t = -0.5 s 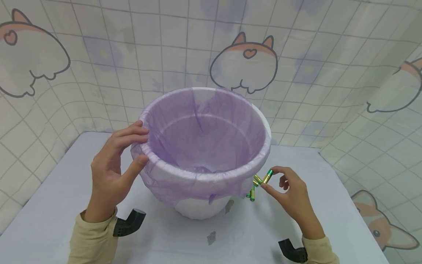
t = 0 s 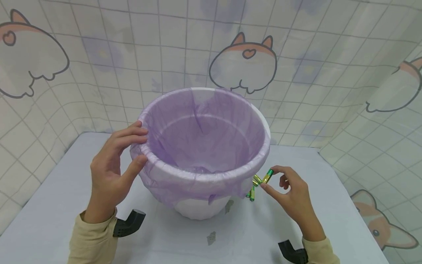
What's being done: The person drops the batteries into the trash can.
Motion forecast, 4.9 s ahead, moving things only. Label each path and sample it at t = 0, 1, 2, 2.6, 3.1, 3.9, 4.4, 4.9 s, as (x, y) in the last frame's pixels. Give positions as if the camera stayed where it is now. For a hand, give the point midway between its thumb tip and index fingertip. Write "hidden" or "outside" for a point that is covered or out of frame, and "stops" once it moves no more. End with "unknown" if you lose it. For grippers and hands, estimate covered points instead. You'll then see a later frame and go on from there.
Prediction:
green and gold battery: (268, 177) (270, 174) (273, 170) (278, 161) (279, 152) (270, 138) (264, 140) (259, 142)
right hand: (264, 177) (267, 174) (271, 171) (274, 161) (276, 151) (268, 140) (262, 140) (261, 141)

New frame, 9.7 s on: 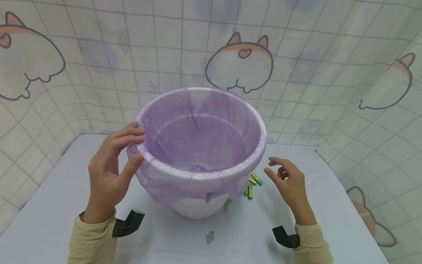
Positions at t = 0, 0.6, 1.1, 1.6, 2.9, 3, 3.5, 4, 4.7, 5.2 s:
green and gold battery: (257, 179) (257, 179) (257, 179) (257, 179) (258, 177) (258, 177) (261, 173) (263, 169) (266, 164) (269, 160)
right hand: (265, 164) (262, 166) (260, 171) (258, 176) (257, 177) (257, 177) (260, 174) (262, 170) (265, 164) (269, 163)

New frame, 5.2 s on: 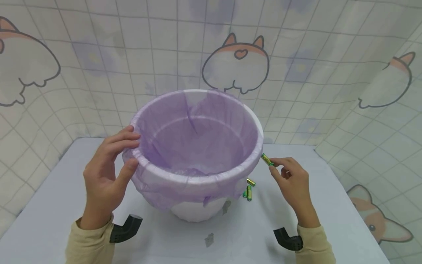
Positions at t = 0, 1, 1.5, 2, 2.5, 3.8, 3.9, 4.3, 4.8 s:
green and gold battery: (268, 160) (277, 152) (274, 144) (272, 136) (267, 133) (256, 135) (256, 135) (235, 162) hidden
right hand: (268, 163) (277, 156) (276, 149) (273, 142) (269, 139) (263, 137) (262, 137) (262, 137) (265, 141)

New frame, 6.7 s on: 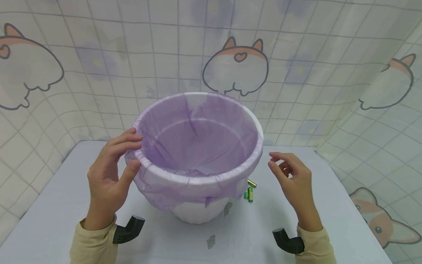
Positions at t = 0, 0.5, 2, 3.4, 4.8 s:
right hand: (267, 158) (264, 160) (258, 166) (252, 177) (251, 180)

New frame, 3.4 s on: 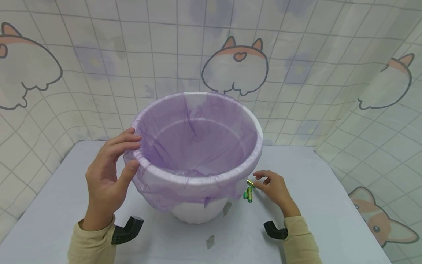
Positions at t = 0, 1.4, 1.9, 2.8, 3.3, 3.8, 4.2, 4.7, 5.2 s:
green and gold battery: (251, 183) (253, 181) (255, 177) (258, 173) (260, 169) (261, 169) (261, 167) (262, 165) (263, 163)
right hand: (252, 177) (251, 180) (253, 177) (255, 171) (257, 168) (258, 167) (259, 165) stops

